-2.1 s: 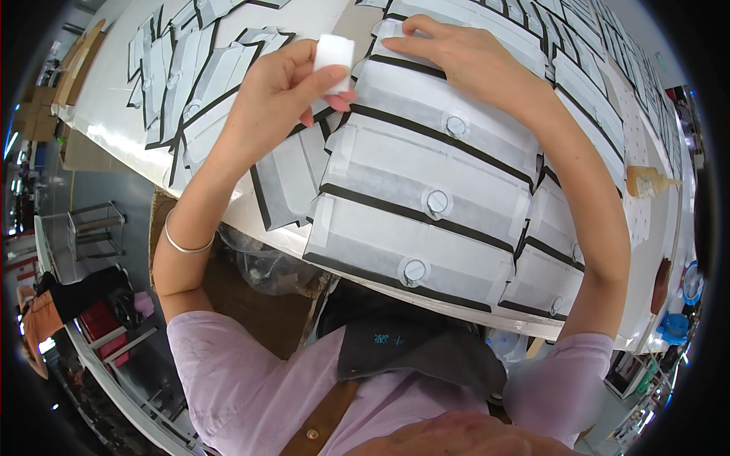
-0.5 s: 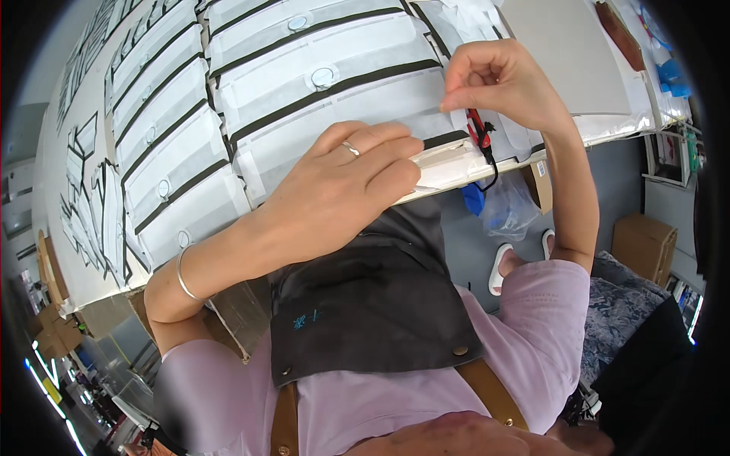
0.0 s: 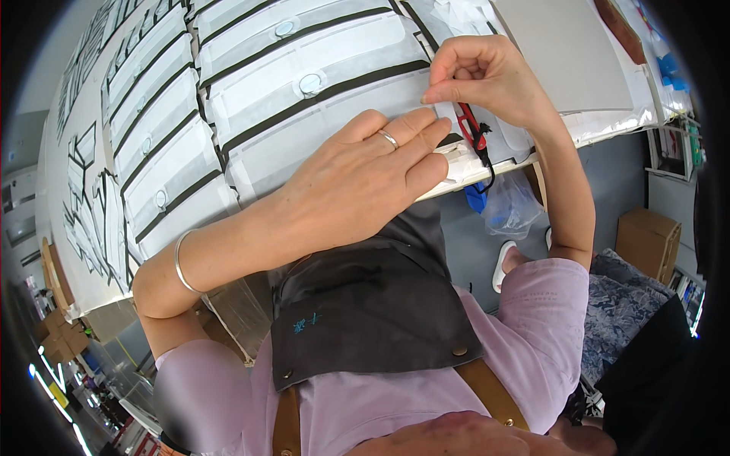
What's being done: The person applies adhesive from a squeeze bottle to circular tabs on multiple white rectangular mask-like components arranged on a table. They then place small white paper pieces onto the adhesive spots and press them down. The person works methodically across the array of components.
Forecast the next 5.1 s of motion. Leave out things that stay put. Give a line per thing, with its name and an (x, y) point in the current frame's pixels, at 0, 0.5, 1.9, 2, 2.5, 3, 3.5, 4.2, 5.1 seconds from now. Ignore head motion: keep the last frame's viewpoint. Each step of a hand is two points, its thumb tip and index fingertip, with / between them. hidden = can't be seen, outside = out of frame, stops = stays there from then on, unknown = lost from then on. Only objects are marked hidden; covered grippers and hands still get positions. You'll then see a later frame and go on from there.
stack of white paper pieces: hidden hidden hidden hidden (415, 73) (419, 89) (375, 59) (399, 75) (400, 62)
small white paper strip: hidden hidden hidden hidden hidden hidden (428, 53) (411, 36) (410, 43)
left hand: (408, 180)/(411, 168) (401, 174)/(407, 164) (404, 128)/(409, 117) (404, 128)/(406, 118) (412, 101)/(398, 89) (425, 114)/(405, 110) (380, 76)/(371, 78) (379, 87)/(392, 66) (382, 71)/(398, 50)
right hand: (429, 96)/(437, 91) (430, 98)/(435, 88) (474, 122)/(449, 98) (476, 123)/(452, 99) (469, 108)/(464, 77) (432, 98)/(438, 93) (433, 53)/(437, 53) (411, 30)/(420, 30) outside

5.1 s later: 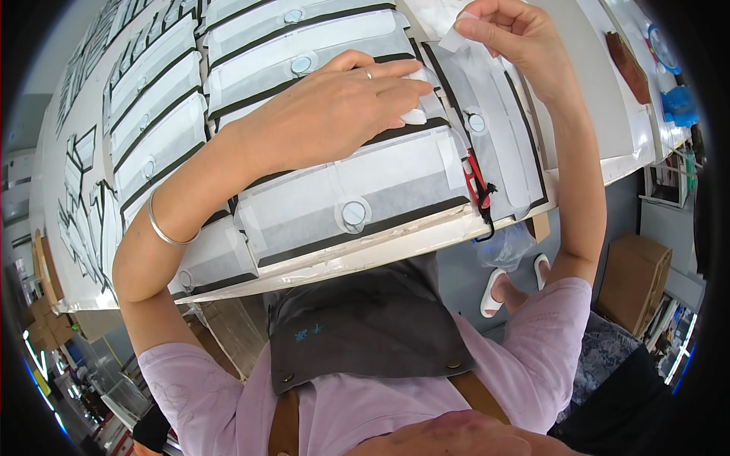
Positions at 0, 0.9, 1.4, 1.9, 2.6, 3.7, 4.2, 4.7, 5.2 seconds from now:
stack of white paper pieces: (414, 114) (382, 74) (395, 76) (392, 71) (344, 15) (375, 19) outside outside outside
small white paper strip: (455, 36) (398, 37) stops
small white paper strip: hidden hidden hidden hidden (402, 16) outside stops
left hand: (395, 121)/(413, 101) (360, 81)/(376, 63) (375, 85)/(368, 77) (379, 80)/(389, 60) (356, 27)/(350, 39) (366, 26)/(380, 6) outside/(356, 3) outside outside
right hand: (459, 28)/(463, 28) (392, 25)/(397, 26) (393, 26)/(398, 24) (427, 40)/(401, 32) (410, 18)/(414, 21) outside outside outside outside

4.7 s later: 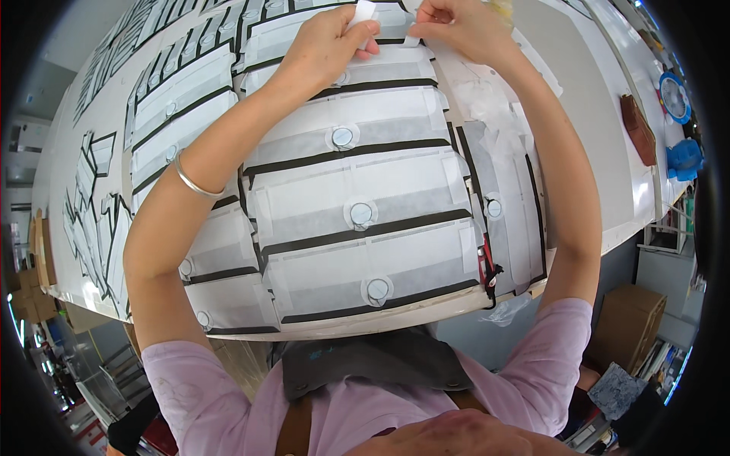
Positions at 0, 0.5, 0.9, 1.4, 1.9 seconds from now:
stack of white paper pieces: (364, 15) (402, 41) (407, 47) (410, 47) (405, 36)
small white paper strip: (412, 36) (404, 24) (406, 23) (406, 22) hidden
left hand: (379, 28)/(373, 37) (393, 47)/(401, 33) (398, 54)/(408, 37) (400, 54)/(405, 40) (401, 48)/(396, 42)
right hand: (416, 31)/(424, 27) (408, 21)/(411, 17) (409, 18)/(412, 14) (420, 17)/(412, 11) (429, 43)/(408, 26)

